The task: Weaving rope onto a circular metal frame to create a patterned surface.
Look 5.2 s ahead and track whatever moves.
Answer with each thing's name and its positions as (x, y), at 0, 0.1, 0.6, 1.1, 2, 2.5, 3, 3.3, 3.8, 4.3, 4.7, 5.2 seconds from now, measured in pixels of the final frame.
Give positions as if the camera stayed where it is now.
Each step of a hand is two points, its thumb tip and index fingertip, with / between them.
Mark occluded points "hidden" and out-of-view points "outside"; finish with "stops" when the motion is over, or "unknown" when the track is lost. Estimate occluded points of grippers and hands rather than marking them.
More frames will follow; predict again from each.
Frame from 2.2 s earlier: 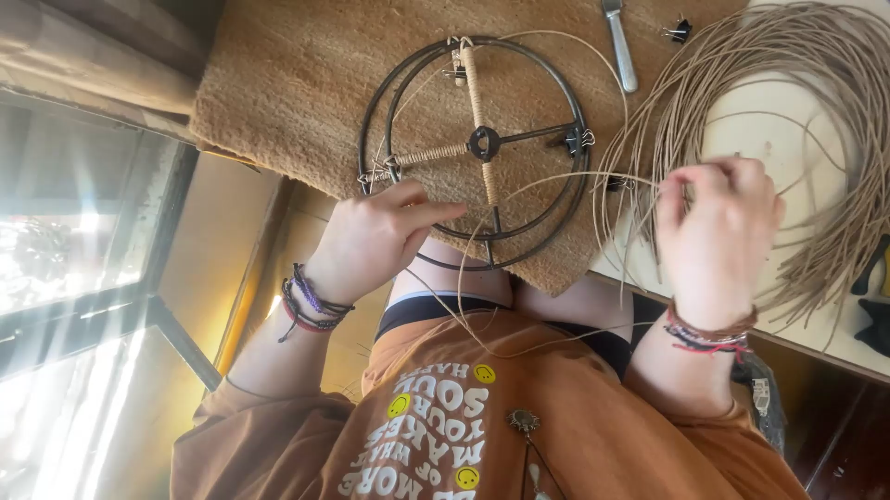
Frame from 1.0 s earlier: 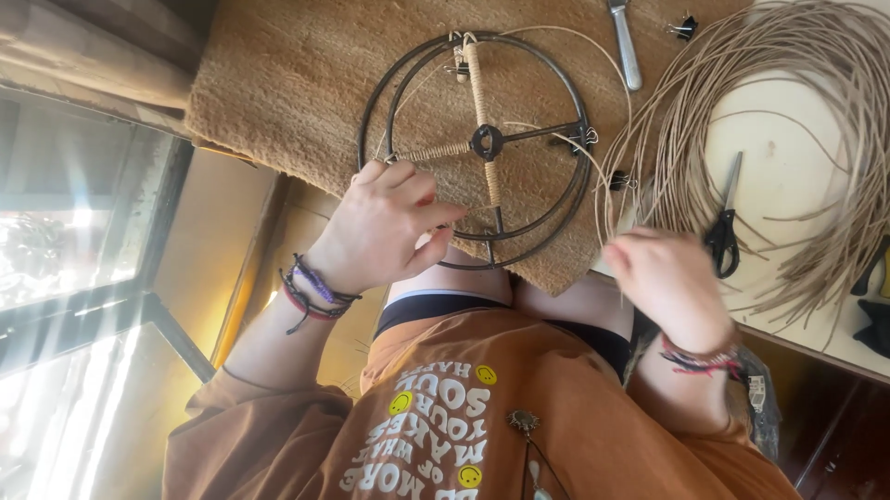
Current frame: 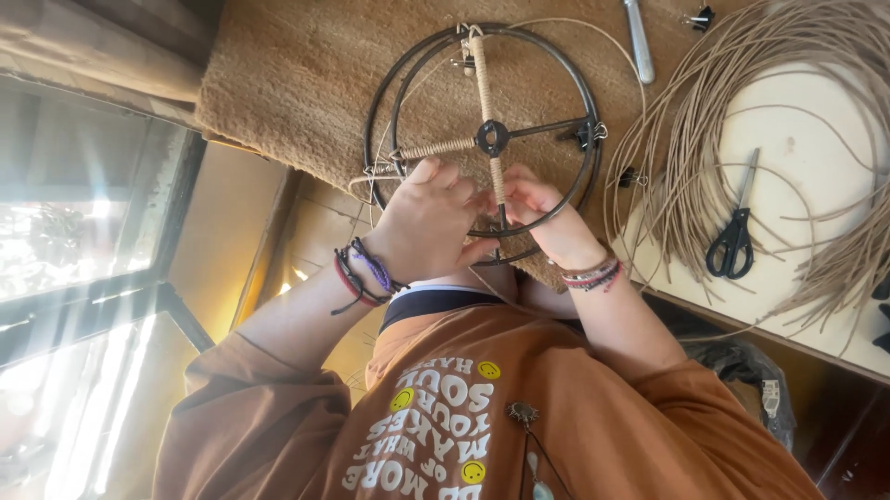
single tan rope strand: (495, 289) (508, 294) (513, 282) (530, 204) (528, 192) (576, 245) (558, 207) (596, 187) (592, 170) (620, 107) (611, 146) (579, 182)
left hand: (496, 248)/(477, 205) (505, 259)/(493, 183) (528, 193)/(520, 173) (524, 208)/(510, 207) (484, 192)/(486, 209) (486, 235)/(436, 239) (492, 236)/(446, 242) (487, 232)/(455, 245) (485, 219)/(473, 233) stops
right hand: (498, 204)/(496, 203) (527, 194)/(516, 200) (552, 190)/(552, 189) (550, 188)/(553, 183) (540, 193)/(542, 134) (695, 198)/(709, 241) (574, 198)/(586, 227) (731, 166)/(702, 199) (553, 232)/(583, 172) (615, 181)/(623, 174) (541, 214)/(522, 200) (649, 176)/(644, 173)

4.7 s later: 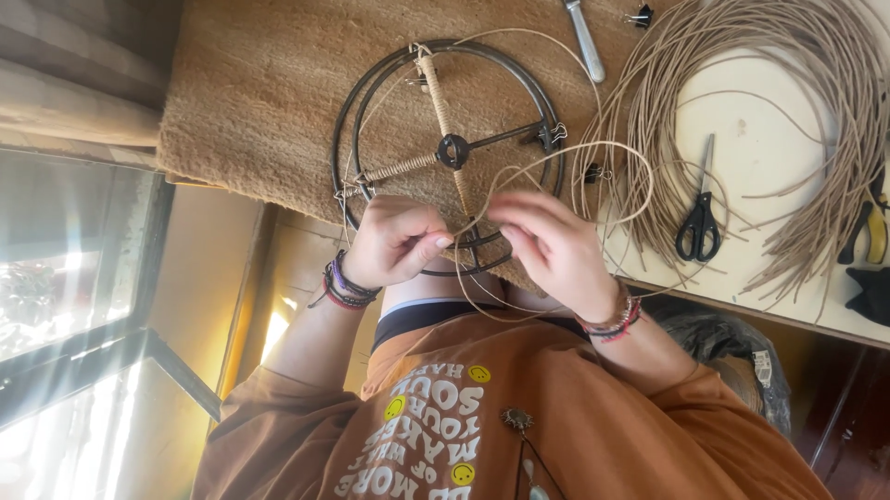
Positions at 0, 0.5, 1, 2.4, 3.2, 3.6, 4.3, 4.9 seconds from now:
single tan rope strand: (563, 151) (538, 188) (518, 190) (514, 217) (484, 213) (483, 252) (479, 260) (473, 244)
left hand: (449, 232)/(443, 247) (447, 233)/(442, 245) (449, 229)/(441, 243) (445, 240)/(447, 235) (458, 213)/(477, 215) (509, 202)/(504, 197) (450, 232)/(459, 240) (426, 206)/(435, 234)
right hand: (506, 224)/(486, 213) (605, 175)/(600, 172) (496, 208)/(501, 202) (515, 195)/(523, 209) (526, 199)/(515, 208) (517, 198)/(512, 202) (512, 207)/(511, 203) (523, 203)/(502, 210)

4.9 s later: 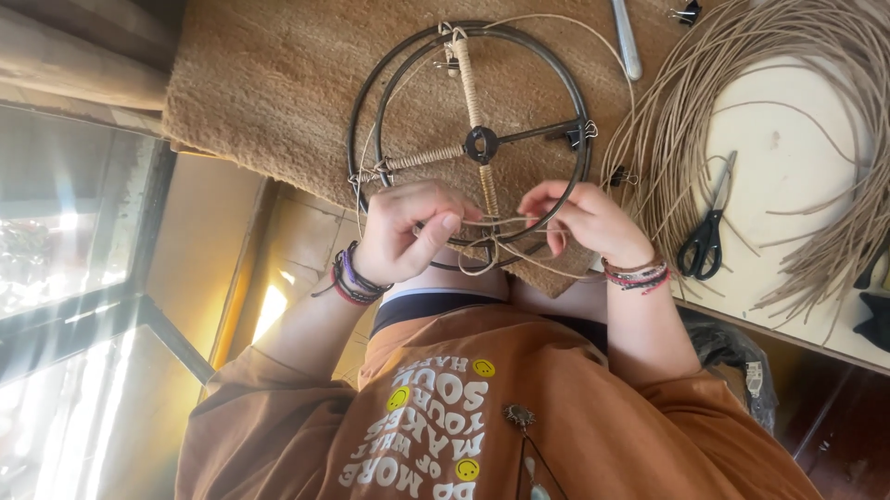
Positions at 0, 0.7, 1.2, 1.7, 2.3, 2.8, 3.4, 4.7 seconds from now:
left hand: (454, 206)/(459, 235) (476, 248)/(471, 238) (473, 231)/(453, 246) (516, 216)/(524, 220) (496, 231)/(503, 240) (501, 194)/(510, 210) (538, 219)/(520, 218) (478, 257)/(460, 249)
right hand: (544, 203)/(522, 208) (480, 216)/(476, 225) (585, 193)/(566, 195) (543, 199)/(554, 191) (506, 201)/(546, 210) (506, 216)/(552, 214) (596, 170)/(593, 197) (524, 213)/(498, 202)

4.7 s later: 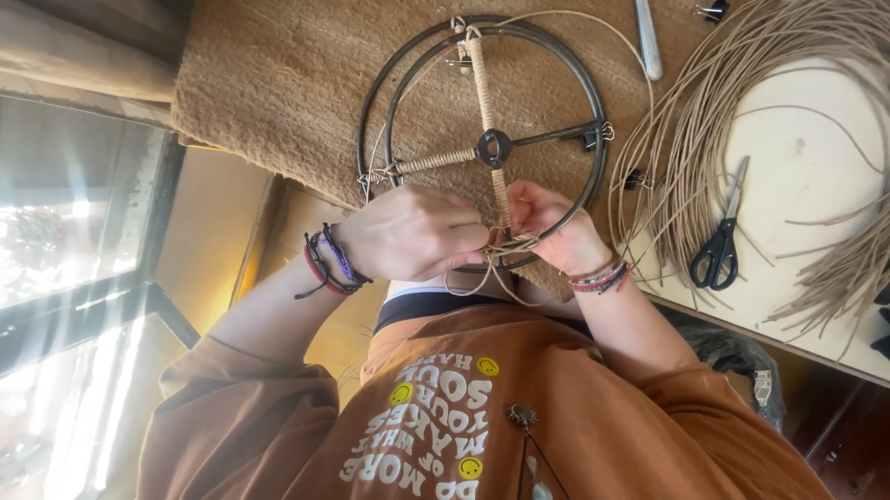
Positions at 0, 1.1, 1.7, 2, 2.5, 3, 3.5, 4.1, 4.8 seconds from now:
single tan rope strand: (491, 261) (492, 260) (498, 246) (493, 248) (504, 248) (498, 255) (499, 249) (497, 249) (507, 256)
black binder clip: (595, 136) (595, 136) (595, 136) (595, 136) (595, 136) (557, 186) (519, 207) (502, 210) (502, 199)
left hand: (485, 261)/(467, 252) (541, 227)/(528, 210) (493, 248)/(488, 251) (488, 248)/(487, 251) (493, 260)/(493, 252) (485, 258)/(487, 255) (491, 251)/(486, 252) (491, 249)/(484, 252) (490, 244)/(494, 221)
right hand: (534, 214)/(507, 202) (557, 209)/(545, 205) (552, 204)/(539, 202) (558, 204)/(516, 218) (619, 159)/(622, 136) (568, 194)/(568, 197) (535, 206)/(531, 204) (517, 216)/(514, 197) (570, 234)/(558, 224)

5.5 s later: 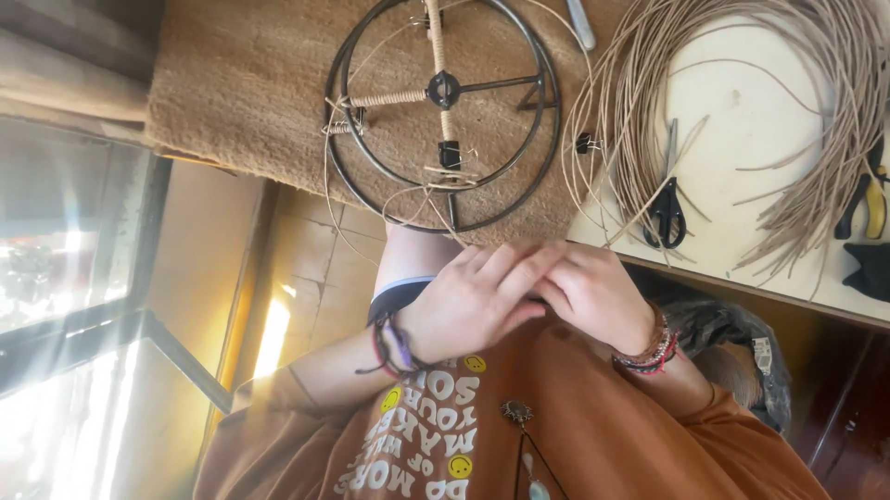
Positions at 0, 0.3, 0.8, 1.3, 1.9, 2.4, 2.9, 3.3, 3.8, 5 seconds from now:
single tan rope strand: (438, 215) (530, 264) (498, 278) (396, 221) (396, 211) (319, 191) (505, 169) (520, 245) (482, 239) (467, 239)
left hand: (545, 297)/(548, 249) (475, 271)/(463, 270) (479, 282)/(478, 263) (467, 286)/(493, 256) (294, 232)/(289, 230) (515, 187)/(500, 155) (487, 210)/(477, 208) (374, 246)/(376, 241) (352, 238)/(343, 237) (385, 247)/(381, 257)
right hand: (531, 277)/(533, 270) (608, 264)/(608, 266) (544, 281)/(545, 277) (480, 283)/(480, 279) (536, 196)/(530, 196) (497, 155)/(493, 145) (547, 160)/(560, 141) (609, 225)/(621, 236) (568, 260)/(572, 257) (526, 256)/(539, 247)

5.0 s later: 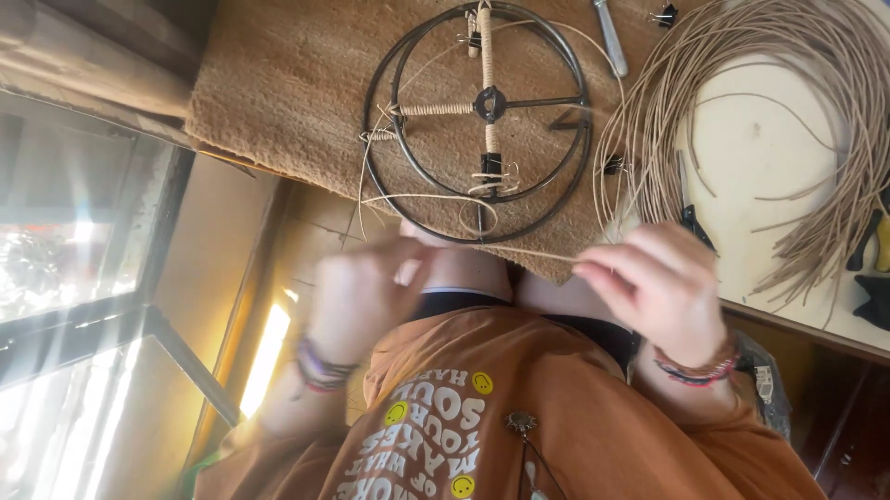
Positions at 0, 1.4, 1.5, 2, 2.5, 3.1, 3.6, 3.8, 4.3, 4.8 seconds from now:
single tan rope strand: (515, 250) (489, 185) (490, 187) (500, 189) (523, 205) (516, 188) (525, 193) (512, 237) (515, 244) (517, 188)
left hand: (431, 254)/(424, 263) (450, 232)/(435, 240) (429, 214)/(412, 230) (496, 215)/(474, 188) (463, 194)/(457, 192) (531, 300)/(539, 254) (508, 274)/(502, 295) (420, 234)/(410, 240) (464, 249)/(461, 243) (501, 297)/(525, 245)
right hand: (574, 270)/(587, 262) (533, 265)/(525, 248) (540, 244)/(530, 229) (524, 203)/(523, 202) (588, 200)/(597, 219) (512, 274)/(549, 267) (529, 273)/(561, 266) (617, 232)/(624, 247) (574, 242)/(595, 245) (501, 263)/(535, 270)

